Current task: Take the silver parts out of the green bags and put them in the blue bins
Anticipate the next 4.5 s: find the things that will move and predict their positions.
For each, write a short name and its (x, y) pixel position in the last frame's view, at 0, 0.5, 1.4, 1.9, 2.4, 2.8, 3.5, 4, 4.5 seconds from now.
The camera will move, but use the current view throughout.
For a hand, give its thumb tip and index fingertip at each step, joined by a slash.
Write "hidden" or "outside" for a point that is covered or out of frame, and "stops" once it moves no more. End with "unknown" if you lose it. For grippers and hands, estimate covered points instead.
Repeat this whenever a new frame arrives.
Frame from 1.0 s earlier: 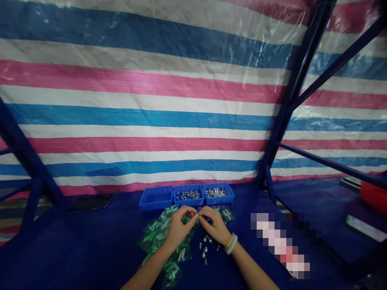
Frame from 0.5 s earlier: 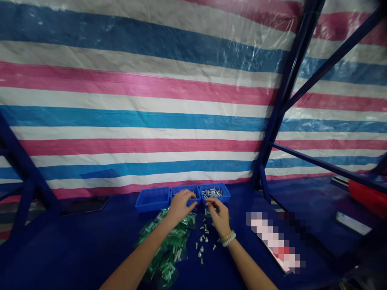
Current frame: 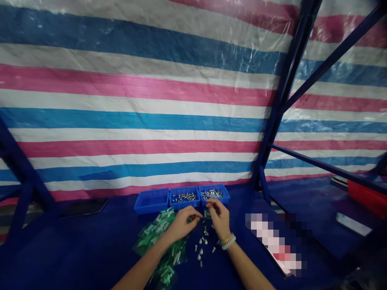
small silver part: (201, 218) (192, 217) (198, 209) (210, 199) hidden hidden hidden hidden hidden
small silver part: hidden hidden hidden (204, 220) (193, 210) (191, 216) (194, 215) (205, 207) (203, 205)
left hand: (199, 220)/(203, 219) (192, 219)/(192, 216) (186, 197)/(189, 193) (205, 224)/(207, 223) (191, 214)/(192, 210) (193, 220)/(190, 216) (193, 218)/(194, 216) (192, 217)/(195, 212) (195, 243)/(197, 241)
right hand: (211, 205)/(207, 203) (195, 219)/(191, 218) (200, 210)/(196, 207) (211, 202)/(209, 199) (198, 213)/(195, 209) (195, 217)/(192, 216) (193, 219)/(191, 222) (206, 206)/(204, 208) (203, 208)/(203, 205)

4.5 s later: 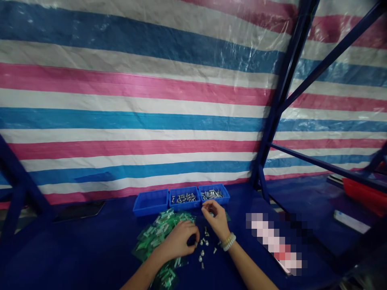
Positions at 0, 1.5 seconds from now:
small silver part: (196, 245) (199, 207)
left hand: (195, 245)/(198, 242) (186, 198)/(190, 192)

